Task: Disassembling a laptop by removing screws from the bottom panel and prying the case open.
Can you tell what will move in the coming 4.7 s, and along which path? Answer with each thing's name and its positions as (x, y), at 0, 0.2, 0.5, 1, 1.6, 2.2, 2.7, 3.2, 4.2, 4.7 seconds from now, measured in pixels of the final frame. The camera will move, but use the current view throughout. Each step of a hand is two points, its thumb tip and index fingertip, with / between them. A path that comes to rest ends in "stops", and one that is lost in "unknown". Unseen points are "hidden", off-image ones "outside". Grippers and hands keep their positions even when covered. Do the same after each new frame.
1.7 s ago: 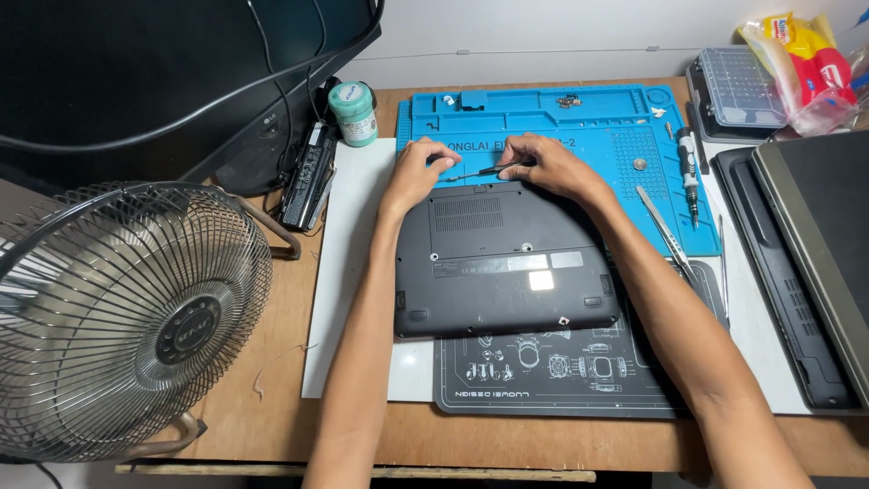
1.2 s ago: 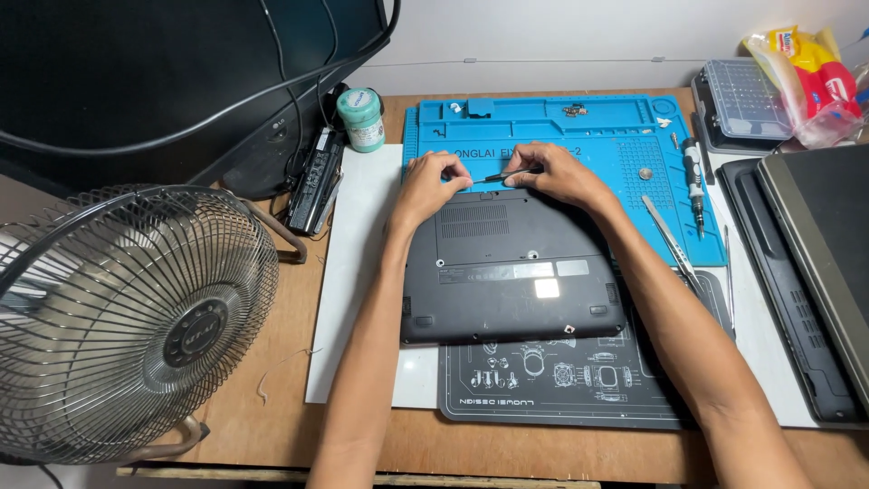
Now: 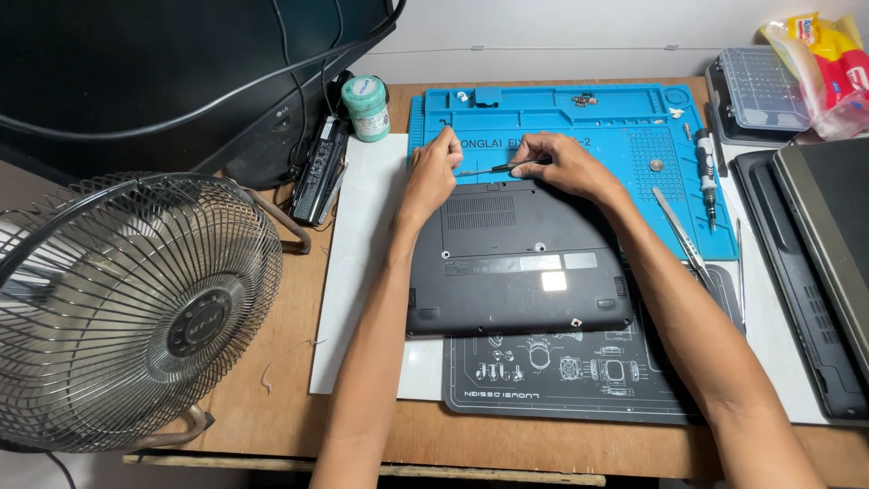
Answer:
black precision screwdriver with blue cap: (500, 168) (499, 170) (499, 167) (497, 168) (500, 167) (496, 169) (496, 170) (493, 168) (418, 130) (385, 155)
left hand: (458, 151)/(456, 160) (456, 156)/(460, 155) (457, 158)/(464, 153) (440, 129)/(451, 124) (441, 133)/(447, 111) (417, 160)/(425, 154) (419, 153)/(422, 161) (411, 146)/(421, 164) (362, 136)/(413, 169) (362, 135)/(411, 172)
right hand: (507, 176)/(512, 170) (506, 176)/(512, 171) (508, 174)/(512, 170) (506, 174)/(512, 169) (508, 175)/(514, 169) (506, 174)/(512, 169) (507, 177)/(512, 171) (506, 175)/(511, 169) (424, 114)/(448, 76) (384, 144)/(395, 115)

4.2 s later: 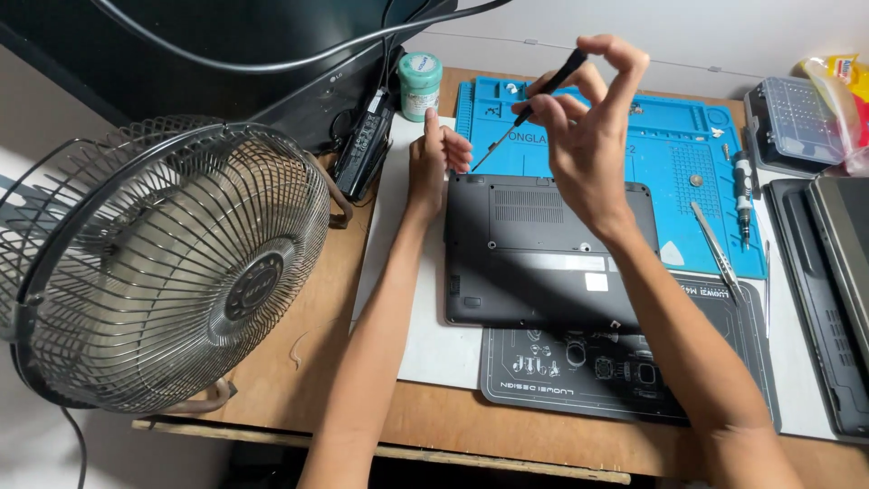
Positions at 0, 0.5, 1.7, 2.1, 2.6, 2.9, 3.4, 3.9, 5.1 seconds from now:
black precision screwdriver with blue cap: (530, 109) (473, 131) (489, 127) (484, 122) (487, 120) (491, 120) (493, 117) (489, 116) (441, 113)
left hand: (428, 111)/(471, 153) (427, 111)/(469, 155) (448, 117)/(477, 155) (451, 117)/(478, 156) (446, 119)/(462, 152) (445, 118)/(469, 150) (449, 119)/(472, 153) (466, 128)/(478, 152) (466, 127)/(470, 128)
right hand: (537, 93)/(581, 56) (474, 121)/(494, 91) (481, 112)/(501, 92) (480, 114)/(489, 89) (469, 126)/(495, 93) (472, 122)/(494, 87) (496, 108)/(505, 91) (506, 98)/(512, 83) (515, 96)/(510, 84)

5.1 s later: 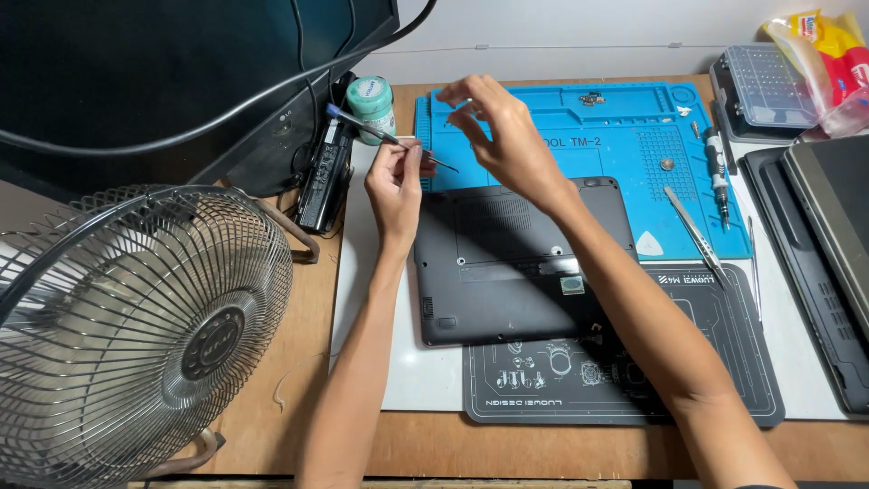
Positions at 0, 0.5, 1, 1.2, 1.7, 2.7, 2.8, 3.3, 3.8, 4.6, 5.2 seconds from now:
black precision screwdriver with blue cap: (388, 137) (383, 143) (374, 143) (375, 143) (381, 143) (460, 113) (471, 114) (595, 183) (605, 224) (592, 202) (633, 214)
left hand: (416, 148)/(421, 148) (402, 141)/(406, 140) (397, 142)/(401, 141) (398, 141)/(403, 142) (404, 144)/(408, 144) (421, 142)/(447, 157) (422, 145)/(448, 161) (439, 148)/(455, 164) stops
right hand: (451, 114)/(442, 104) (466, 155)/(466, 154) (461, 122)/(459, 121) (454, 123)/(451, 123) (454, 122)/(450, 123) (442, 123)/(444, 104) (457, 131)/(461, 101) (588, 197)/(586, 180) (594, 202)/(589, 196) (593, 208)/(585, 191) (642, 212)/(696, 188)

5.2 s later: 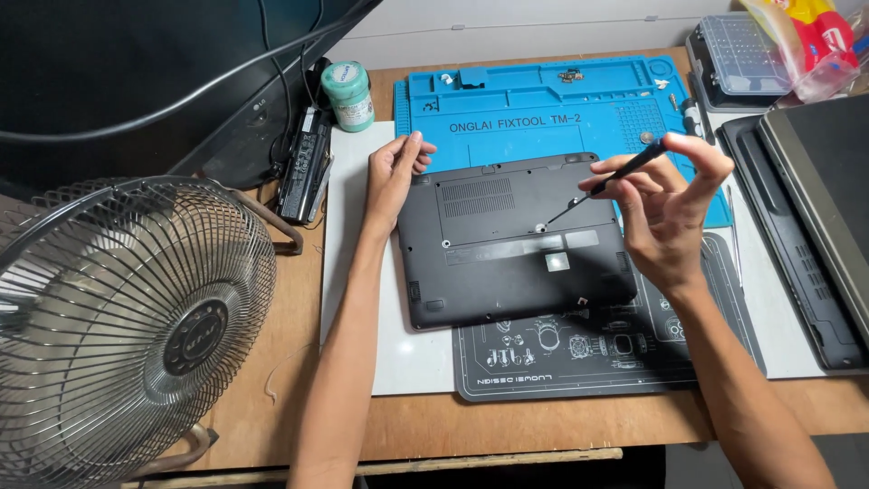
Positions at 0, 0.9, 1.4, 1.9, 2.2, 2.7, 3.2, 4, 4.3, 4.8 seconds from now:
black precision screwdriver with blue cap: (607, 182) (617, 180) (664, 171) (674, 176) (680, 175) (688, 179) (682, 179) (683, 176) (684, 178) (688, 167)
right hand: (616, 179)/(666, 151) (628, 176)/(677, 146) (673, 157)/(721, 124) (664, 163)/(743, 142) (700, 156)/(747, 141) (697, 157)/(763, 145) (687, 162)/(748, 145) (698, 162)/(749, 144) (691, 163)/(752, 141) (703, 153)/(748, 125)

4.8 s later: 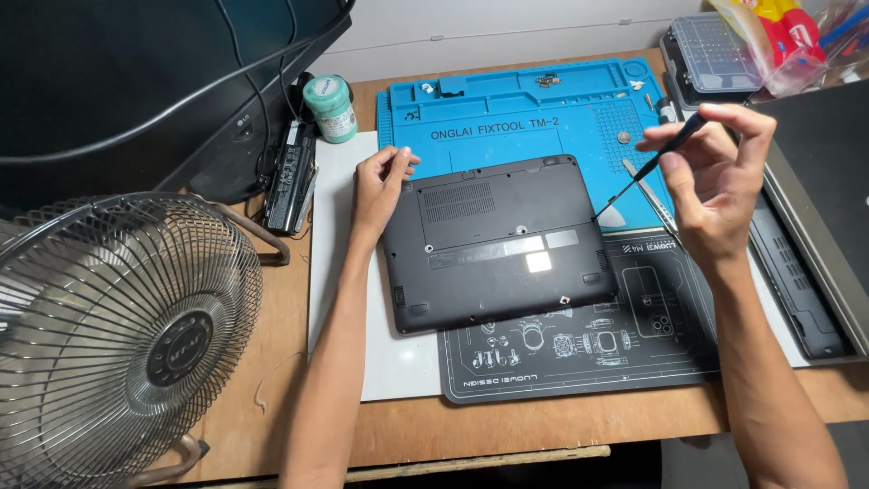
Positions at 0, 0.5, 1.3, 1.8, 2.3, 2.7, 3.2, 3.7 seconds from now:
black precision screwdriver with blue cap: (652, 164) (680, 163) (585, 175) (584, 172) (599, 162) (604, 162) (632, 160) (674, 154)
tiny laptop screw: (595, 217) (594, 207) (499, 196) (501, 187) hidden hidden hidden hidden
left hand: (407, 150)/(419, 167) (408, 153)/(416, 170) (423, 161)/(425, 170) (501, 186)/(502, 188) (474, 137)/(472, 141) (414, 112)/(417, 109) (397, 105)/(406, 97) (393, 104)/(405, 104)
right hand: (666, 151)/(705, 122) (724, 138)/(754, 104) (630, 161)/(638, 154) (627, 159)/(635, 158) (643, 156)/(651, 155) (651, 155)/(660, 156) (677, 155)/(699, 144) (698, 152)/(761, 148)

